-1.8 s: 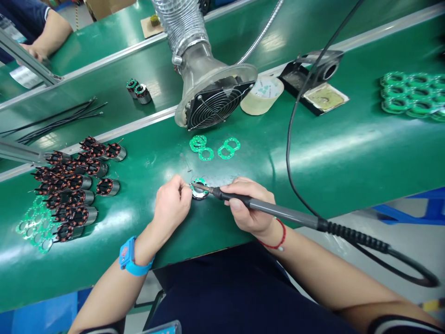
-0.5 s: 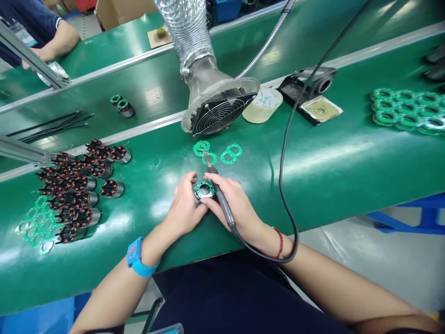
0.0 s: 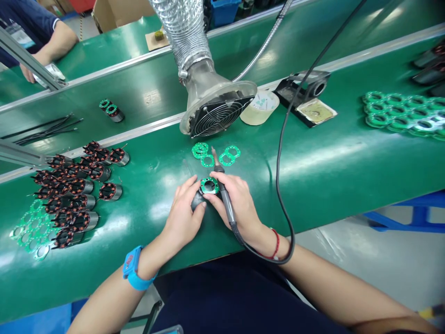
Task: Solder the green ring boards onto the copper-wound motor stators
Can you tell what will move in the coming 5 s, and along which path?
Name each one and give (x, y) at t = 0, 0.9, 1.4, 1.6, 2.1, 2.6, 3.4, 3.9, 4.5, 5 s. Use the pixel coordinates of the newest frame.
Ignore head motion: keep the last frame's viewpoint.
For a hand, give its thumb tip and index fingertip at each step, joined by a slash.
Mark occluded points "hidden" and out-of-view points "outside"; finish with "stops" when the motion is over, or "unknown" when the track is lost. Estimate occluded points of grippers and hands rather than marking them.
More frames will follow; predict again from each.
soldering iron: (226, 197) (244, 193) (235, 172) (226, 185) (228, 180) (227, 193) (225, 203) (269, 212) (271, 215) (273, 215)
copper-wound stator with green ring board: (207, 188) (141, 155) stops
copper-wound stator: (110, 192) (110, 192) (110, 192) (110, 192) (190, 195) (183, 191) (190, 195) (194, 196) stops
green ring board: (227, 159) (227, 159) (222, 162) (214, 177) (215, 180) (209, 195) (204, 196) (210, 191) stops
green ring board: (232, 152) (232, 152) (225, 155) (216, 168) stops
left hand: (200, 202)/(205, 183) (138, 183)/(125, 174) (159, 187)/(160, 166) (162, 196)/(169, 176) (190, 205)/(191, 182) (189, 200)/(187, 181) (199, 202)/(194, 185) stops
right hand: (207, 193)/(210, 175) (229, 185)/(229, 168) (225, 174)/(221, 160) (218, 183)/(212, 171) (214, 187)/(213, 168) (218, 190)/(207, 178) (212, 203)/(207, 190) (241, 205)/(237, 197) (243, 209)/(239, 205) (244, 208)/(240, 204)

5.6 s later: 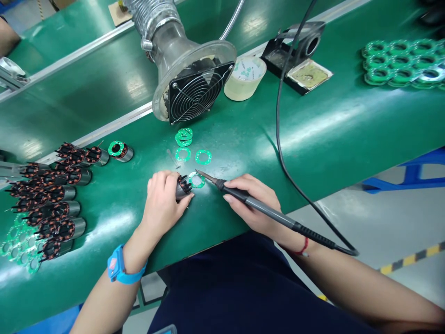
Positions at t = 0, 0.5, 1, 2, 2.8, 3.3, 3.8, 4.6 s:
soldering iron: (254, 203) (234, 196) (230, 181) (199, 188) (197, 178) (183, 177) (202, 183) (210, 182)
green ring board: (196, 180) (196, 180) (192, 179) (190, 187) (185, 177) (176, 176) (182, 177) (183, 178)
left hand: (189, 192)/(182, 177) (189, 192)/(177, 179) (190, 198)/(175, 168) (170, 193)/(169, 192) (169, 196)/(175, 186) (177, 185)/(179, 171) (188, 184)/(183, 170) (190, 182)/(188, 170)
right hand: (227, 196)/(223, 187) (216, 189)/(209, 176) (201, 173)/(202, 157) (181, 197)/(181, 173) (182, 183)/(177, 156) (177, 181)/(166, 159) (195, 184)/(180, 163) (196, 178)/(191, 163)

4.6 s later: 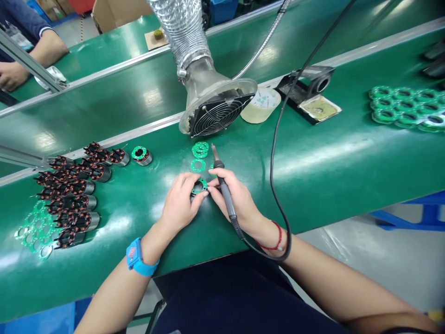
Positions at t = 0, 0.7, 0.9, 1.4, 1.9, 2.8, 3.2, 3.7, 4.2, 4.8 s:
soldering iron: (225, 193) (210, 193) (207, 194) (205, 211) (223, 204) (257, 195) (224, 195) (215, 191) (210, 208) (257, 212)
left hand: (205, 191)/(204, 179) (183, 199)/(185, 192) (180, 196)/(182, 200) (188, 189)/(187, 193) (183, 189)/(183, 192) (181, 189)/(181, 192) (180, 189)/(181, 192) (187, 198)/(187, 197) (189, 190)/(189, 192) (182, 190)/(182, 193)
right hand: (212, 187)/(209, 173) (198, 196)/(189, 177) (195, 195)/(190, 178) (191, 208)/(182, 190) (204, 191)/(196, 176) (226, 192)/(216, 188) (206, 190)/(200, 170) (199, 196)/(196, 171) (197, 201)/(186, 187) (219, 202)/(211, 195)

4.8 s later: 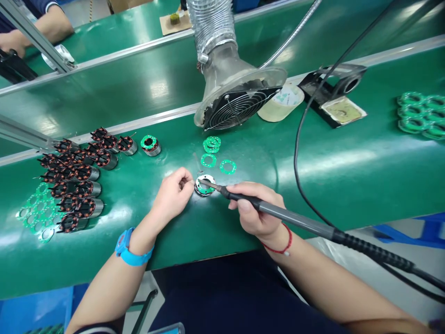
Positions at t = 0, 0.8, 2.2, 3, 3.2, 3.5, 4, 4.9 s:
soldering iron: (278, 212) (222, 199) (279, 209) (272, 209) (261, 204) (227, 190) (227, 191) (222, 195)
left hand: (191, 184)/(190, 186) (189, 183)/(189, 187) (189, 185)/(190, 189) (188, 183)/(189, 188) (188, 182)/(190, 188) (188, 183)/(191, 183) (208, 191)/(199, 170) (201, 191)/(194, 177)
right hand: (234, 198)/(226, 191) (211, 193)/(197, 176) (236, 199)/(226, 190) (232, 197)/(224, 191) (229, 191)/(227, 174) (210, 188)/(211, 163) (210, 186)/(210, 171) (207, 188)/(206, 169)

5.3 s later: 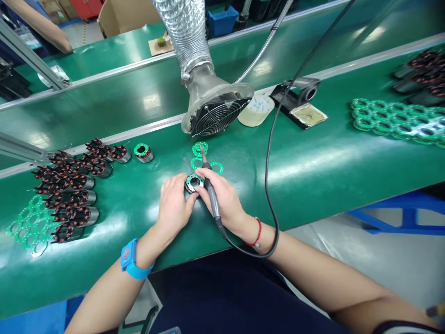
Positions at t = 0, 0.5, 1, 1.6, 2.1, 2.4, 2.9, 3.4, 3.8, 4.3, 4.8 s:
soldering iron: (211, 192) (217, 188) (220, 189) (258, 170) (263, 163) (260, 163) (226, 174) (224, 175) (221, 179) (251, 187) (273, 184)
copper-wound stator with green ring board: (143, 152) (143, 152) (143, 152) (141, 146) (127, 96) (106, 122) stops
copper-wound stator: (193, 185) (197, 182) (195, 184) (161, 147) (144, 88) (121, 123) stops
copper-wound stator: (122, 154) (122, 154) (122, 154) (122, 154) (136, 159) (145, 163) (163, 169) (169, 175) (186, 178) (189, 183) (197, 179)
green ring board: (195, 183) (198, 180) (196, 182) (160, 144) (143, 84) (118, 121) stops
green ring board: (216, 169) (216, 169) (216, 169) (216, 169) (216, 169) (216, 169) (213, 171) (211, 170) (210, 171) (205, 167) (205, 167)
left hand: (194, 192)/(190, 179) (198, 191)/(190, 172) (200, 191)/(195, 175) (163, 166)/(156, 153) (145, 117)/(134, 109) (130, 136)/(122, 133) (158, 183)/(156, 164) (173, 184)/(168, 167) (185, 187)/(185, 170) (191, 192)/(190, 176) (197, 188)/(194, 171)
right hand: (198, 187)/(196, 171) (203, 186)/(202, 166) (208, 180)/(202, 168) (238, 168)/(242, 144) (250, 154)/(249, 138) (247, 155)/(244, 142) (221, 176)/(211, 162) (216, 177)/(210, 163) (220, 177)/(207, 165) (229, 179)/(222, 166) (245, 180)/(240, 175)

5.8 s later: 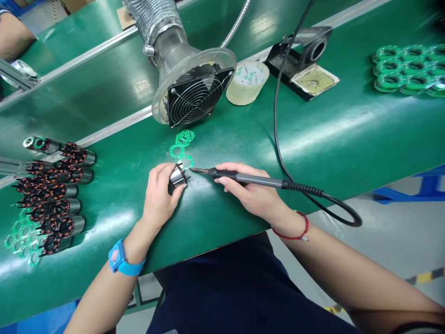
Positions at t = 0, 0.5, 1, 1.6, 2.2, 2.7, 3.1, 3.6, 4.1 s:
soldering iron: (249, 178) (248, 189) (225, 179) (202, 194) (197, 185) (191, 191) (205, 195) (212, 194) (192, 197)
copper-wound stator: (177, 177) (178, 177) (176, 190) (182, 193) (184, 189) (178, 190) (183, 194) (183, 195) (178, 193)
green ring board: (186, 162) (186, 162) (194, 174) (194, 193) (192, 182) (183, 185) (186, 190) (186, 192) (181, 189)
left hand: (182, 183)/(177, 166) (183, 183)/(179, 167) (183, 199)/(172, 172) (184, 199)/(182, 184) (169, 205)/(182, 190) (176, 197)/(180, 179) (191, 198)/(190, 182) (186, 200)/(192, 185) (178, 203)/(174, 177)
right hand: (221, 178)/(215, 169) (220, 182)/(214, 169) (198, 175)/(202, 158) (183, 200)/(183, 175) (186, 189)/(179, 169) (178, 193)/(173, 173) (196, 192)/(185, 173) (197, 192)/(188, 178) (188, 199)/(170, 181)

